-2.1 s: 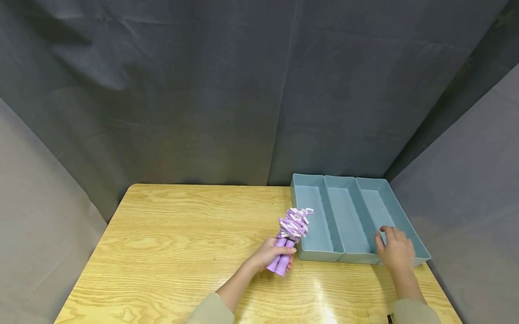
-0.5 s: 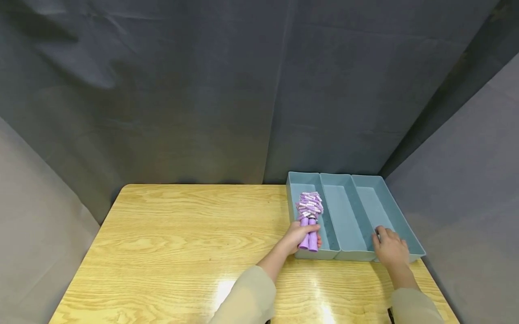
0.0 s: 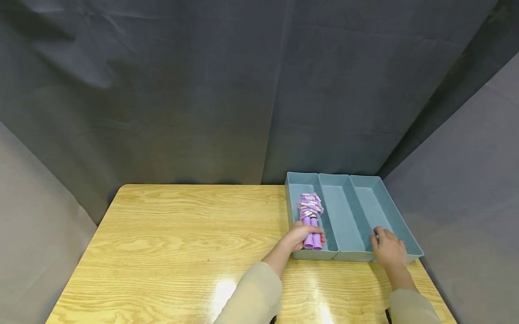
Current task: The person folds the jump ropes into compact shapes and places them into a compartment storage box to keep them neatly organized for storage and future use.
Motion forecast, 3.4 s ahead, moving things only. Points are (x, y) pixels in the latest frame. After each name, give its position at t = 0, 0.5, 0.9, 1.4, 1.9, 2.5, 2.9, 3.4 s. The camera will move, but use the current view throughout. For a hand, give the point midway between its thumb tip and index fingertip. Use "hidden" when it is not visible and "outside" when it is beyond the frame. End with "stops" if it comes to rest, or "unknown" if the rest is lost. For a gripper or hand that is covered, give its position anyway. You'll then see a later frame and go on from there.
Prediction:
left hand: (328, 228) (332, 230) (328, 228) (325, 226) (318, 227) (315, 227) (311, 225) (319, 224)

